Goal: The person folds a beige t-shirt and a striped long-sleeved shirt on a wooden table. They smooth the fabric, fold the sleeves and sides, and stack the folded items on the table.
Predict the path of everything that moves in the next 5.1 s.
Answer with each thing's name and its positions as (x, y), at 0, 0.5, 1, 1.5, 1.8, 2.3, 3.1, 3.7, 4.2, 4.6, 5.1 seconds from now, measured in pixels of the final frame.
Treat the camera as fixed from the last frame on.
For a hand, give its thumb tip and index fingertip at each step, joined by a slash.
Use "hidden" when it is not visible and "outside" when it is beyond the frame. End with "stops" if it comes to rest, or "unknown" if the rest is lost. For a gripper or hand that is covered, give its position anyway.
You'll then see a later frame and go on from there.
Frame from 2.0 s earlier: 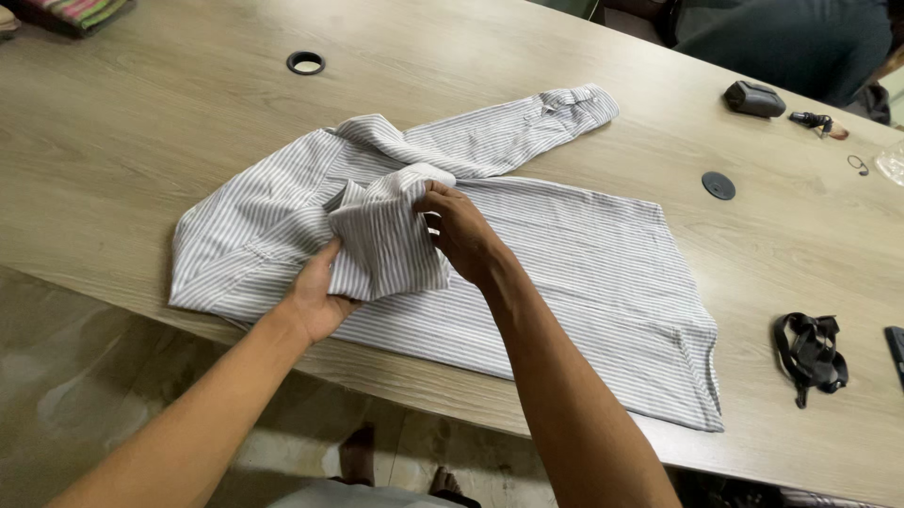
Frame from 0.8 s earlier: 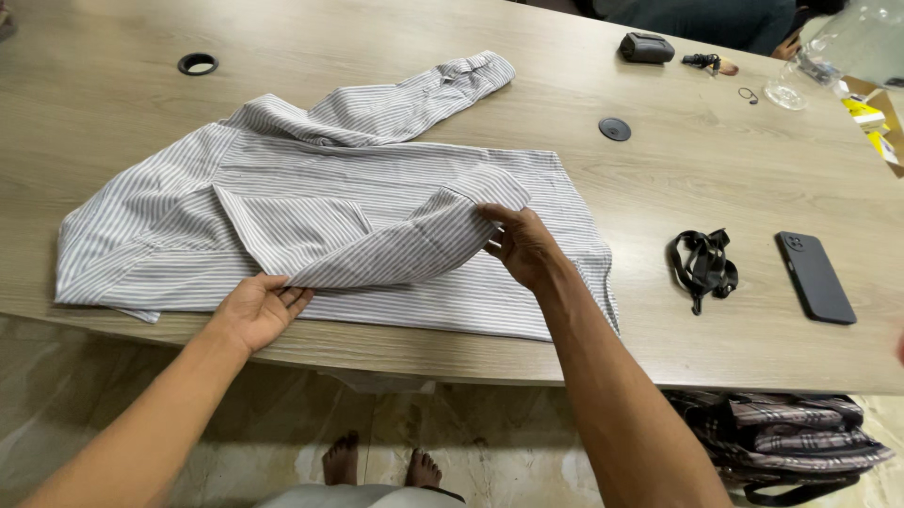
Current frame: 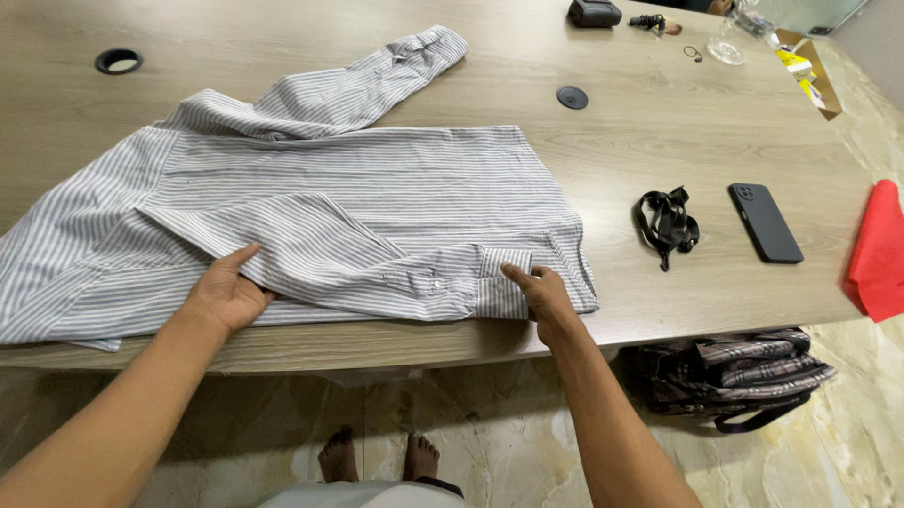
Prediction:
left hand: (255, 246)/(269, 247) (189, 225)/(209, 226) (144, 264)/(171, 256) (87, 266)/(104, 271) (92, 268)/(102, 268) (111, 283)/(78, 278) (299, 271)/(285, 232) (226, 284)/(198, 245) (105, 276)/(84, 255) (120, 258)/(115, 255) (126, 241)/(104, 270)
right hand: (508, 264)/(516, 277) (555, 241)/(546, 229) (550, 224)/(548, 215) (549, 232)/(553, 220) (542, 249)/(551, 237) (549, 262)/(561, 246) (400, 258)/(420, 226) (451, 270)/(474, 232) (468, 261)/(503, 238) (428, 231)/(443, 216) (253, 201)/(260, 203)

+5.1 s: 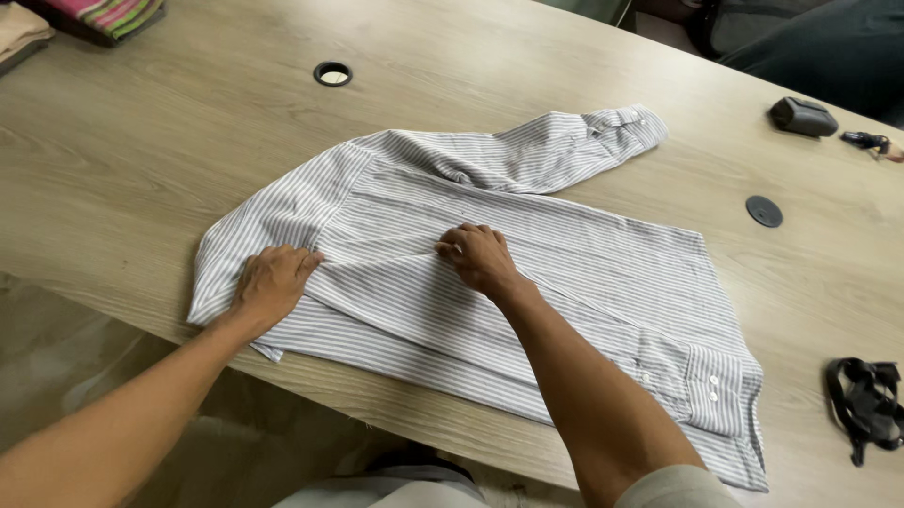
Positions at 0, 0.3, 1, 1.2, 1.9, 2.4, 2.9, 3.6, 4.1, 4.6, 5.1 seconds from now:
striped long-sleeved shirt: (473, 289) (463, 283) (464, 274) (462, 274) (474, 263) (475, 264) (484, 280) (486, 290) (481, 282) (475, 264) (482, 265)
left hand: (323, 257)/(296, 278) (317, 256)/(301, 272) (319, 254)/(312, 255) (374, 262)/(370, 236) (385, 276)/(379, 241) (383, 278)/(378, 243) (428, 271)/(429, 242) (430, 222)/(431, 209) (434, 176)/(431, 156) (427, 153)/(412, 127) (432, 174)/(418, 146)
right hand: (442, 249)/(442, 248) (435, 236)/(451, 254) (476, 233)/(479, 236) (464, 222)/(469, 220) (452, 219)/(465, 160) (463, 206)/(473, 162) (552, 282)/(567, 258) (651, 302)/(679, 290) (621, 242)/(648, 232) (636, 242)/(669, 235) (642, 244)/(674, 235)

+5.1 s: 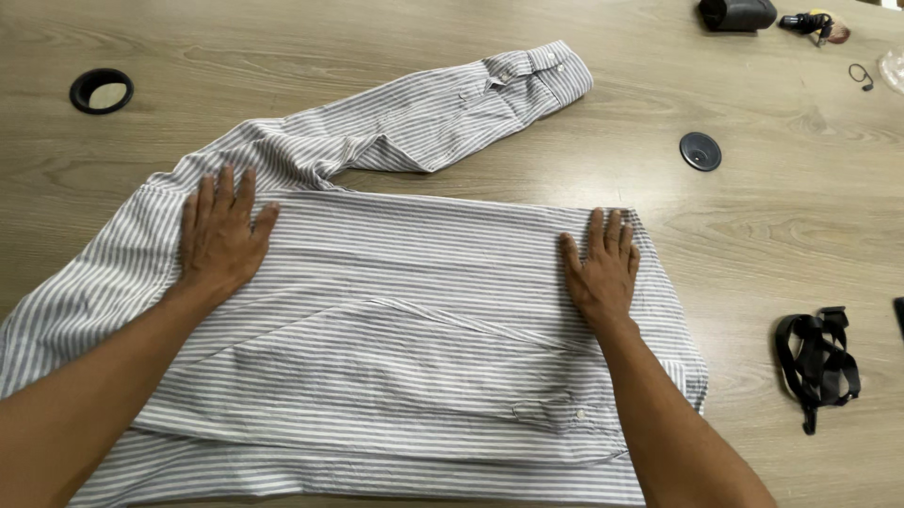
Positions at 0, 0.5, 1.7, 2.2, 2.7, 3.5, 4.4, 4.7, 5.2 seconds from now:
striped long-sleeved shirt: (374, 310) (366, 313) (355, 344) (361, 359) (363, 403) (372, 400) (359, 375) (367, 394) (356, 381)
left hand: (275, 207)/(247, 166) (177, 198)/(131, 165) (355, 364)/(350, 314) (358, 454)/(361, 390) outside/(67, 464) (116, 454)/(106, 444) (118, 407)/(123, 398) (123, 456)/(59, 431) (259, 454)/(227, 392)
right hand: (564, 236)/(600, 211) (595, 236)/(640, 220) (483, 365)/(511, 317) (490, 450)/(509, 393) (605, 507)/(645, 455) (688, 483)/(720, 457) (698, 440)/(709, 425) (692, 463)/(725, 448) (541, 464)/(558, 405)

